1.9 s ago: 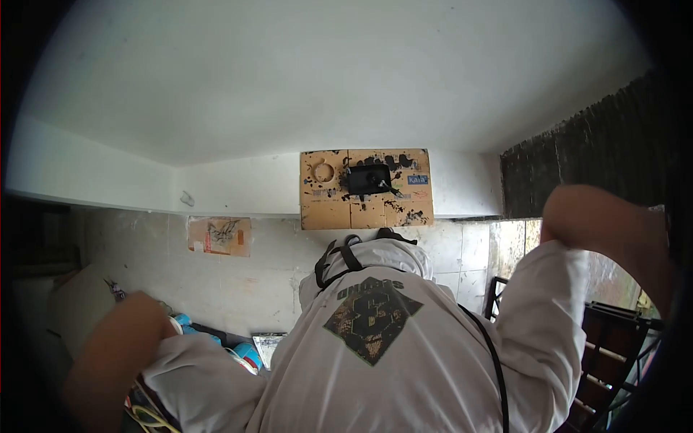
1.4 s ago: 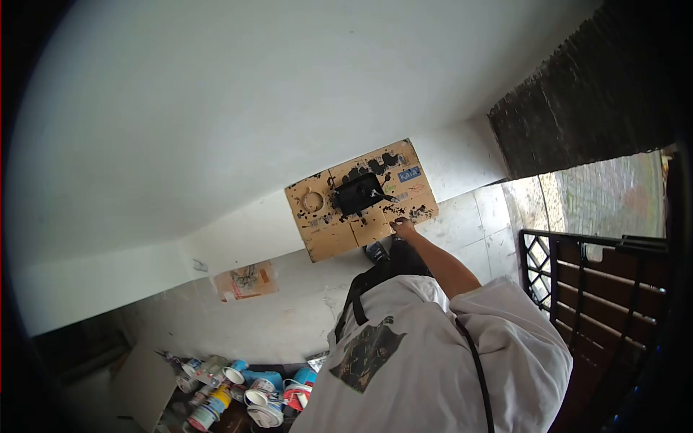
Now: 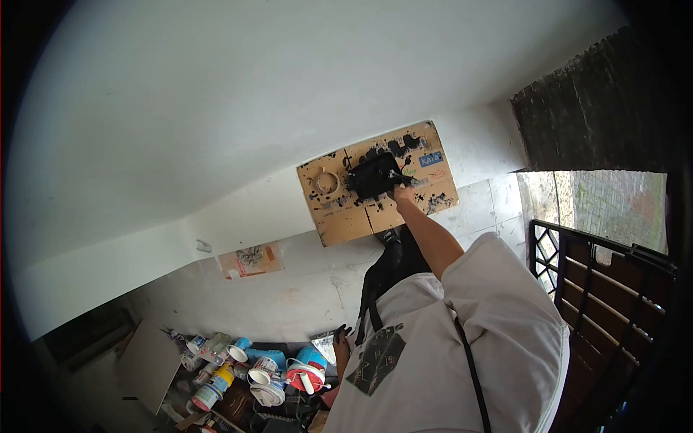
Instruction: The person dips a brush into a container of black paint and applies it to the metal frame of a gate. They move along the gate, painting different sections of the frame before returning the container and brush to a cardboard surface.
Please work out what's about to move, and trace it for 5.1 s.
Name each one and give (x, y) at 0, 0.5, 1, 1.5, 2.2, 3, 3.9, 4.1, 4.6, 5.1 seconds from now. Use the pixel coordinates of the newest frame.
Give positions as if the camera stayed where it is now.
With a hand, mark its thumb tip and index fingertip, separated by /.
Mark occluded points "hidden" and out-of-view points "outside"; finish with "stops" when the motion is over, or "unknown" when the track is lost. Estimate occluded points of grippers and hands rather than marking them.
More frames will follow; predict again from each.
black plastic paint container: (376, 176) (405, 177) (478, 328) (562, 406) outside hidden hidden hidden hidden hidden
paint-stained paintbrush: (400, 176) (434, 185) (540, 349) hidden hidden hidden hidden hidden hidden hidden
right hand: (393, 185)/(404, 184) (426, 180)/(432, 180) (453, 255)/(449, 244) (529, 338)/(535, 307) (550, 410)/(559, 408) (568, 408)/(573, 406) outside outside unknown

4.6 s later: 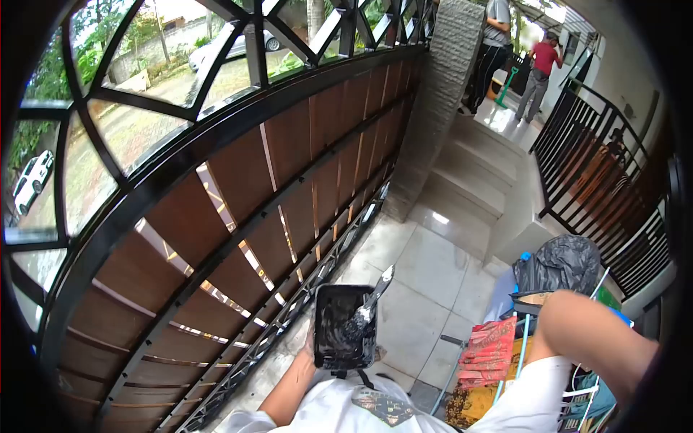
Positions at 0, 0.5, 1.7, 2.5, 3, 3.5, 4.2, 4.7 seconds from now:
black plastic paint container: (345, 326) hidden (436, 147) (423, 127) (418, 126) (407, 120) (418, 127) hidden
paint-stained paintbrush: (374, 297) hidden (435, 146) (441, 105) (430, 106) (423, 100) (429, 111) (443, 90)
right hand: (620, 261)/(603, 178) (552, 105)/(537, 76) (443, 143)/(437, 137) (443, 104)/(440, 105) (436, 102)/(433, 104) (424, 97)/(423, 99) (431, 107)/(430, 109) (450, 85)/(445, 88)

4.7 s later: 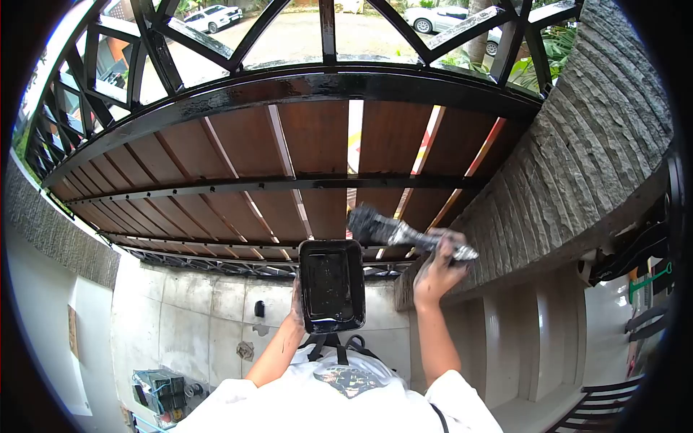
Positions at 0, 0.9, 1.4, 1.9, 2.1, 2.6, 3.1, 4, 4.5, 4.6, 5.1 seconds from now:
black plastic paint container: hidden hidden (302, 244) (299, 257) (297, 271) (355, 308) (372, 322) (312, 269) (275, 240) (270, 240) (266, 241)
paint-stained paintbrush: (408, 235) (362, 118) (422, 130) (306, 121) (434, 140) (401, 316) (407, 335) (348, 258) (374, 208) (375, 210) (370, 207)
right hand: (446, 237)/(438, 234) (366, 146)/(382, 139) (432, 155)/(439, 150) (315, 142)/(326, 136) (442, 159)/(450, 154) (415, 313)/(419, 312) (410, 339)/(416, 333) (357, 258)/(361, 253) (381, 215)/(381, 215) (379, 216)/(382, 216) (369, 213)/(375, 213)

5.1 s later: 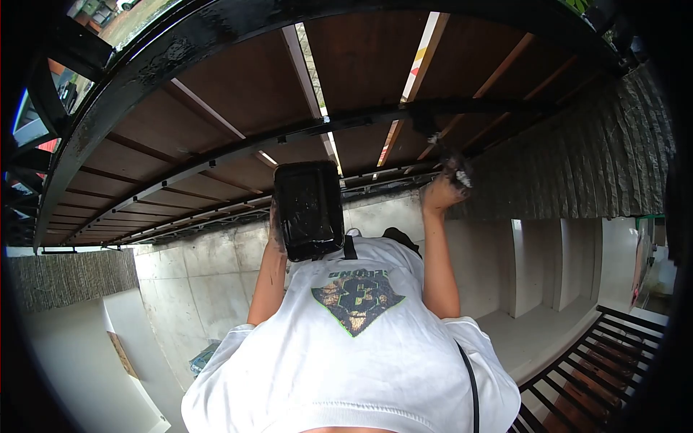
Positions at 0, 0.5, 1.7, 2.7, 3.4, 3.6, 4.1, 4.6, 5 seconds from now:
black plastic paint container: (309, 210) hidden hidden hidden (282, 327) (277, 301) (237, 272) (205, 246) (202, 242)
paint-stained paintbrush: (442, 148) (480, 147) (471, 191) (307, 375) (304, 338) (311, 287) (296, 187) (244, 202) (201, 242)
right hand: (444, 158)/(449, 155) (480, 154)/(482, 152) (480, 193)/(478, 188) (307, 374)/(290, 352) (312, 342)/(309, 333) (319, 283)/(317, 280) (321, 197)/(319, 183) (261, 214)/(256, 205) (199, 242)/(208, 236)

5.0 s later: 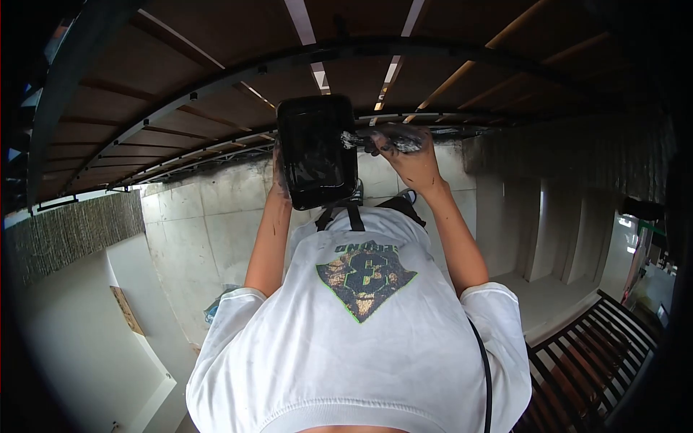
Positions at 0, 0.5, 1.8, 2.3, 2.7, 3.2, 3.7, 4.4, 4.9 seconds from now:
black plastic paint container: (317, 152) (351, 152) (451, 174) (402, 155) (376, 153) (346, 152) (317, 151) (281, 162) hidden
paint-stained paintbrush: (365, 142) (413, 149) (497, 186) (479, 140) (461, 90) (408, 94) (476, 98) (431, 92) (401, 89)
left hand: (280, 139)/(308, 126) (308, 136)/(341, 125) (420, 173)/(439, 146) (355, 148)/(394, 127) unknown
right hand: (370, 140)/(373, 136) (425, 145)/(423, 143) (505, 188)/(501, 182) (495, 145)/(485, 143) (479, 103)/(471, 99) (422, 106)/(415, 103) (491, 121)/(487, 116) (452, 108)/(446, 104) (423, 98)/(413, 95)

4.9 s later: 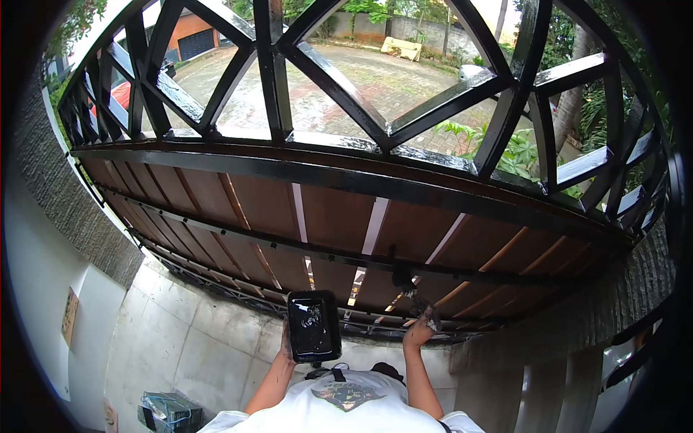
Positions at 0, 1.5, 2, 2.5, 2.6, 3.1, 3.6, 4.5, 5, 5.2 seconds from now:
black plastic paint container: hidden hidden hidden hidden hidden hidden (417, 395) outside outside outside
paint-stained paintbrush: (416, 299) (478, 303) (490, 307) (524, 311) (531, 311) (534, 304) (537, 305) outside outside (456, 415)
right hand: (429, 306)/(422, 304) (483, 309)/(483, 308) (492, 313)/(492, 311) (527, 316)/(525, 316) (533, 315)/(530, 316) (536, 310)/(533, 310) (536, 310)/(534, 311) outside outside (475, 405)/(473, 402)

